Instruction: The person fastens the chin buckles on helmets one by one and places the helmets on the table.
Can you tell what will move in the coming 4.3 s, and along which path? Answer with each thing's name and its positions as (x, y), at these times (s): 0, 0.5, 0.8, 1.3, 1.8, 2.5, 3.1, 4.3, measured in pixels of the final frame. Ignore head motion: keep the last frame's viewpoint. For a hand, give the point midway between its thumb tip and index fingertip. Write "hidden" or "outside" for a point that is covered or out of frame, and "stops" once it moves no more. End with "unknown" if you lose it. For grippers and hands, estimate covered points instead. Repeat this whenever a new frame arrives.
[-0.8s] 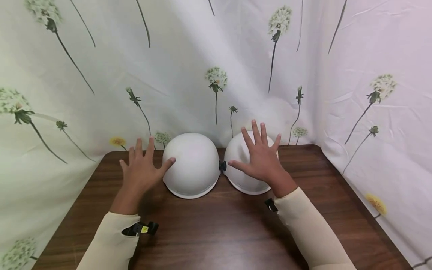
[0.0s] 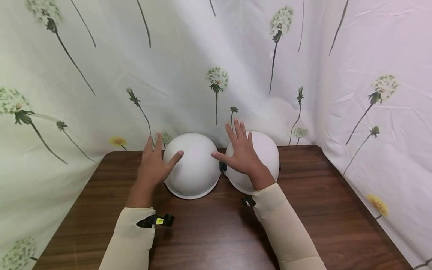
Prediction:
left hand: (162, 142) (169, 148) (173, 150) (178, 155) (179, 156) (173, 155) (167, 155) (162, 163)
right hand: (212, 138) (200, 149) (197, 153) (194, 160) (192, 160) (187, 160) (184, 159) (194, 165)

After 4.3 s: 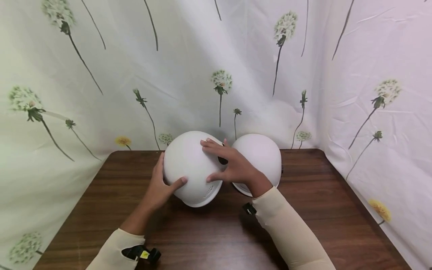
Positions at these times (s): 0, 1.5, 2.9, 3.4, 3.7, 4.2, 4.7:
left hand: (166, 163) (189, 147) (179, 149) (174, 153) (178, 151) (187, 151) (167, 154)

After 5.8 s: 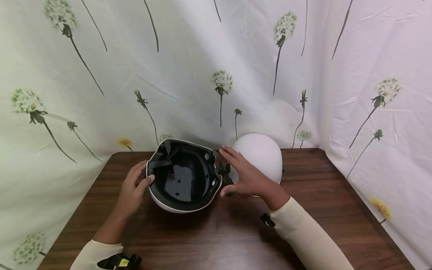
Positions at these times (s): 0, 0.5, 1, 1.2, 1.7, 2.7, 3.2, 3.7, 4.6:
left hand: (144, 168) (145, 167) (150, 170) (151, 171) (147, 169) (151, 153) (157, 159) stops
right hand: (211, 172) (211, 173) (211, 171) (213, 171) (212, 169) (208, 169) (208, 157) (206, 159) (204, 157)

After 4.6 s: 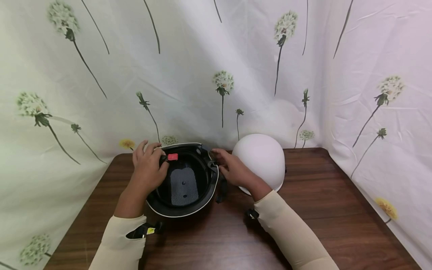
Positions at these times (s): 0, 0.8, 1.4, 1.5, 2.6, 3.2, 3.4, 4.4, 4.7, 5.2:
left hand: (156, 160) (159, 160) (163, 159) (164, 158) (164, 158) (164, 158) (164, 159) (164, 157) (165, 157) (167, 158)
right hand: (206, 158) (209, 156) (212, 158) (212, 159) (214, 160) (214, 160) (211, 160) (187, 157) (182, 157) (179, 156)

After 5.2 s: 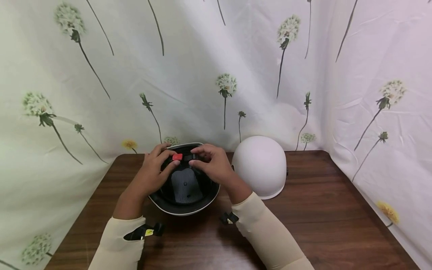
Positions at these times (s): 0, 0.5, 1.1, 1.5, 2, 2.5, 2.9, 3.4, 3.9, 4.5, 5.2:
left hand: (170, 159) (171, 162) (172, 162) (173, 163) (175, 166) (174, 167) (173, 166) (169, 163) (163, 166) (162, 171) (159, 175)
right hand: (182, 157) (180, 159) (180, 161) (181, 162) (180, 164) (179, 164) (179, 164) (181, 161) (189, 161) (195, 161) (199, 163)

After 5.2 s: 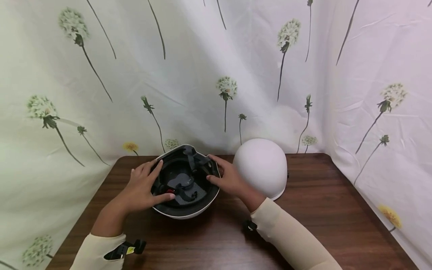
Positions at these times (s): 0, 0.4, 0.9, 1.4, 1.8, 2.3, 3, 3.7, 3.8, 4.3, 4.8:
white helmet with chin strap: (184, 182) (187, 179) (191, 178) (195, 179) (201, 180) (206, 180) stops
left hand: (160, 177) (163, 177) (167, 177) (174, 181) (181, 180) (188, 180) (188, 177) (181, 151) (184, 146) (198, 143) (195, 143)

